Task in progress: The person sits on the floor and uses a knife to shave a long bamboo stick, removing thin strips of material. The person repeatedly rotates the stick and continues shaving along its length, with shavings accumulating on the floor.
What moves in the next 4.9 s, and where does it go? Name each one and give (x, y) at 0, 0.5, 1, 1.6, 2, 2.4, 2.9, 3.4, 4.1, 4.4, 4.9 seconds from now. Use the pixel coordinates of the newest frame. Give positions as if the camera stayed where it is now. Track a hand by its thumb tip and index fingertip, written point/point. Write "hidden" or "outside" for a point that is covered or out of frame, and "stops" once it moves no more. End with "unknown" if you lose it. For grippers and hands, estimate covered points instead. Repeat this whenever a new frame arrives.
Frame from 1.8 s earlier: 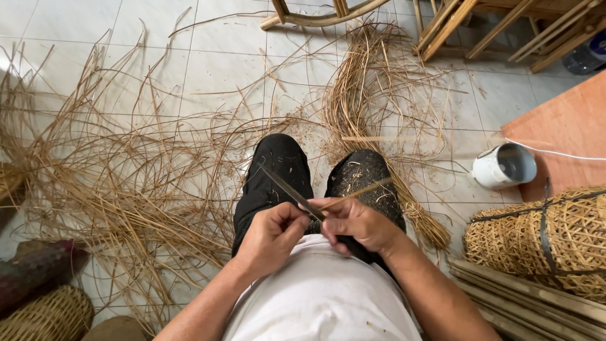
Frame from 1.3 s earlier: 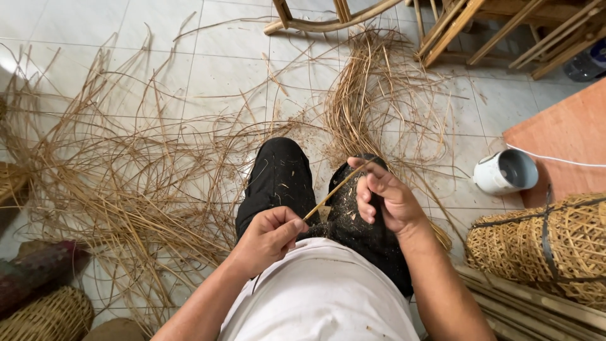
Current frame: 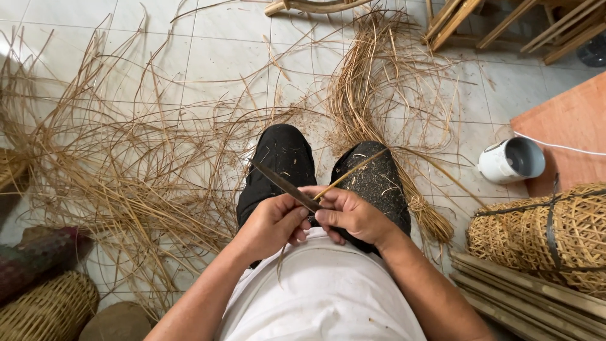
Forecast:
black-handled knife: (303, 199) (299, 200) (299, 204) (299, 206) (327, 183) (302, 211) (326, 188) (362, 195) (338, 182) (348, 179) (311, 207)
long thin bamboo strip: (350, 172) (351, 175) (352, 183) (347, 180) (342, 185) (339, 207) (319, 203) (316, 202) (329, 188) (327, 192) (333, 193)
left hand: (304, 213)/(311, 216) (312, 211)/(324, 219) (313, 212)/(322, 220) (315, 212)/(324, 215) (295, 218)/(305, 213) (295, 221)/(299, 231) (299, 219)/(306, 230) (296, 221)/(303, 231) (293, 228)/(300, 238) (279, 235)/(283, 238) (296, 221)/(301, 229)
right hand: (314, 217)/(297, 192) (309, 216)/(300, 185) (311, 223)/(302, 181) (310, 223)/(307, 177) (334, 201)/(317, 184) (325, 219)/(304, 196) (338, 206)/(320, 185) (350, 197)/(331, 171) (344, 197)/(326, 176) (350, 189)/(335, 178) (324, 216)/(305, 196)

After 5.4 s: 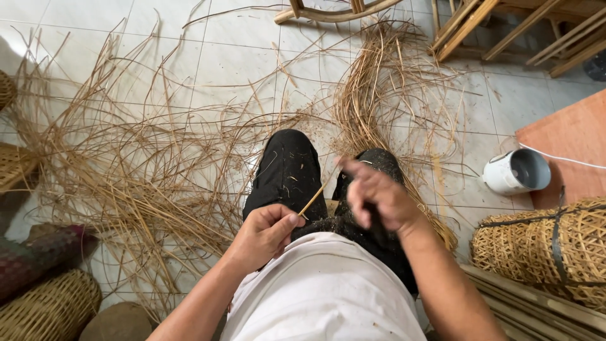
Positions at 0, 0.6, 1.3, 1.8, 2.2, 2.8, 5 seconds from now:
black-handled knife: (360, 189) (376, 174) (341, 186) (346, 167) (353, 193) (388, 180) outside
long thin bamboo strip: (322, 189) (308, 181) (308, 183) (285, 148) (318, 204) (313, 192) (218, 75)
left hand: (296, 220)/(300, 227) (274, 213)/(280, 218) (311, 176)/(306, 183) (297, 170)/(306, 172) (313, 206)/(312, 216) (302, 205)/(301, 219) (184, 92)/(150, 45)
right hand: (354, 191)/(337, 166) (372, 171)/(345, 162) (328, 215)/(327, 208) (355, 194)/(334, 164) (349, 195)/(332, 166) (380, 176)/(363, 147) (564, 151)/(562, 157)

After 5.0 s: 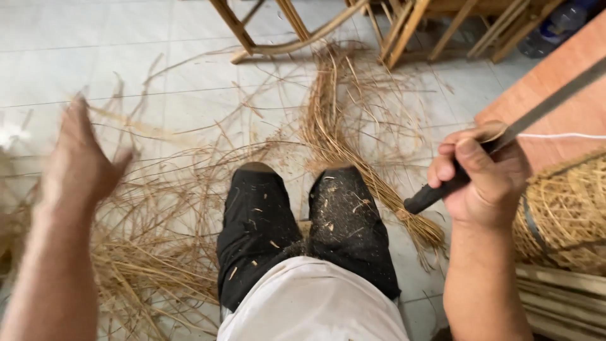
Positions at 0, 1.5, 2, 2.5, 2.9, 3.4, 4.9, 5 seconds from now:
black-handled knife: (507, 135) (436, 165) (394, 181) (382, 190) (363, 224) (378, 222) (307, 229) (307, 229)
long thin bamboo strip: (151, 131) (303, 263) (341, 216) (339, 217) (333, 209) (333, 238) (324, 224) (326, 225)
right hand: (464, 143)/(466, 149) (414, 168)/(417, 168) (365, 192)/(370, 187) (356, 201)/(360, 195) (364, 231)/(349, 192) (375, 228)/(363, 200) (319, 252)/(308, 216) (321, 254)/(308, 214)

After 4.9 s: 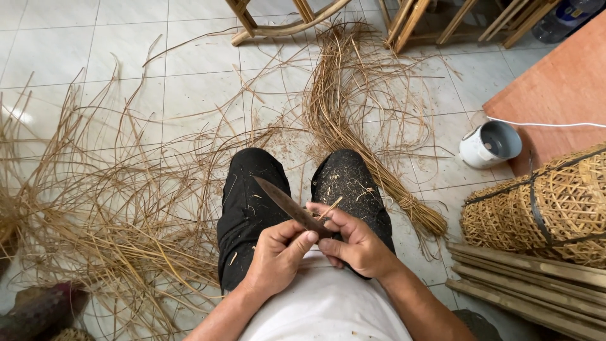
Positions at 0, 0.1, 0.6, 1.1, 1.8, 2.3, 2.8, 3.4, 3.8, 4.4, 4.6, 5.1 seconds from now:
black-handled knife: (307, 219) (306, 220) (327, 224) (315, 216) (290, 207) (294, 237) (404, 211) (371, 188) (379, 165) (344, 215) (397, 177) (371, 193)
long thin bamboo strip: (324, 214) (326, 216) (308, 230) (312, 197) (296, 224) (289, 236) (259, 215) (225, 191) (242, 202) (322, 206) (289, 210) (318, 204)
left hand: (316, 235)/(327, 232) (318, 239)/(332, 234) (305, 240)/(305, 239) (299, 215)/(305, 215) (312, 231)/(307, 228) (299, 247)/(298, 257) (246, 198)/(238, 198) (326, 202)/(319, 137) (328, 212)/(330, 170) (298, 231)/(294, 241) (274, 230)/(275, 240) (283, 236)/(282, 243)
right hand: (319, 244)/(308, 205) (320, 245)/(308, 204) (339, 226)/(332, 197) (325, 238)/(311, 190) (313, 228)/(305, 201) (312, 247)/(301, 203) (394, 199)/(391, 169) (348, 196)/(341, 181) (353, 176)/(350, 178) (340, 222)/(324, 195) (385, 187)/(373, 157) (372, 197)/(361, 163)

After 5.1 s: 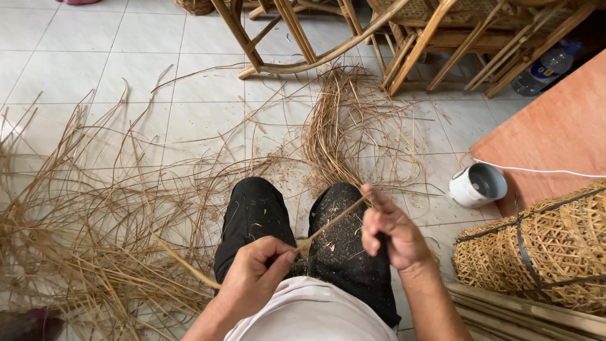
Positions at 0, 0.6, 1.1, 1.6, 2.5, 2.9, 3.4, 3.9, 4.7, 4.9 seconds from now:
black-handled knife: (377, 218) (361, 235) (395, 201) (405, 206) (312, 250) (435, 174) (358, 219) (392, 204) (429, 167) (351, 248)
long thin bamboo strip: (327, 225) (324, 227) (321, 215) (322, 220) (321, 214) (273, 236) (314, 217) (308, 226) (282, 204) (281, 229)
left hand: (291, 256)/(289, 263) (293, 255)/(291, 266) (277, 257)/(276, 267) (269, 260)/(267, 273) (284, 247)/(283, 257) (252, 259)/(254, 268) (282, 245)/(279, 252) (266, 259)/(264, 269) (250, 245)/(252, 254) (273, 239)/(272, 250)
right hand: (378, 221)/(368, 189) (350, 244)/(336, 210) (388, 212)/(378, 175) (401, 204)/(391, 172) (324, 268)/(303, 231) (426, 185)/(419, 160) (349, 225)/(335, 193) (386, 204)/(377, 174) (422, 180)/(415, 154) (341, 246)/(331, 240)

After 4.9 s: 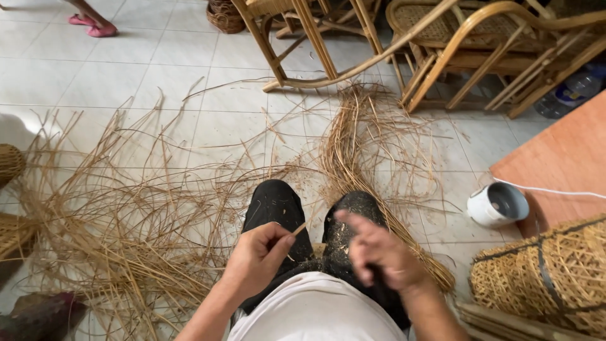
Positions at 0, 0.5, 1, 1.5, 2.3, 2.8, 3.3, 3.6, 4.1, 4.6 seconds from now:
black-handled knife: (365, 251) (321, 249) (384, 238) (474, 176) (342, 241) (389, 221) (437, 188) (334, 250) (328, 241) (321, 255)
long thin bamboo strip: (297, 230) (333, 220) (344, 189) (309, 204) (342, 207) (345, 198) (325, 188) (343, 221) (347, 216) (341, 222)
left hand: (290, 239)/(288, 250) (302, 247)/(304, 253) (285, 254)/(286, 264) (233, 274)/(235, 283) (296, 246)/(294, 257) (278, 258)/(277, 269) (255, 257)/(255, 267) (303, 250)/(300, 259) (302, 253)/(298, 264) (291, 259)/(291, 268)
right hand: (356, 249)/(346, 243) (329, 260)/(310, 233) (371, 234)/(353, 204) (467, 179)/(467, 163) (340, 249)/(323, 217) (381, 219)/(360, 191) (431, 193)/(418, 169) (338, 256)/(319, 228) (338, 259)/(320, 234) (337, 273)/(315, 236)

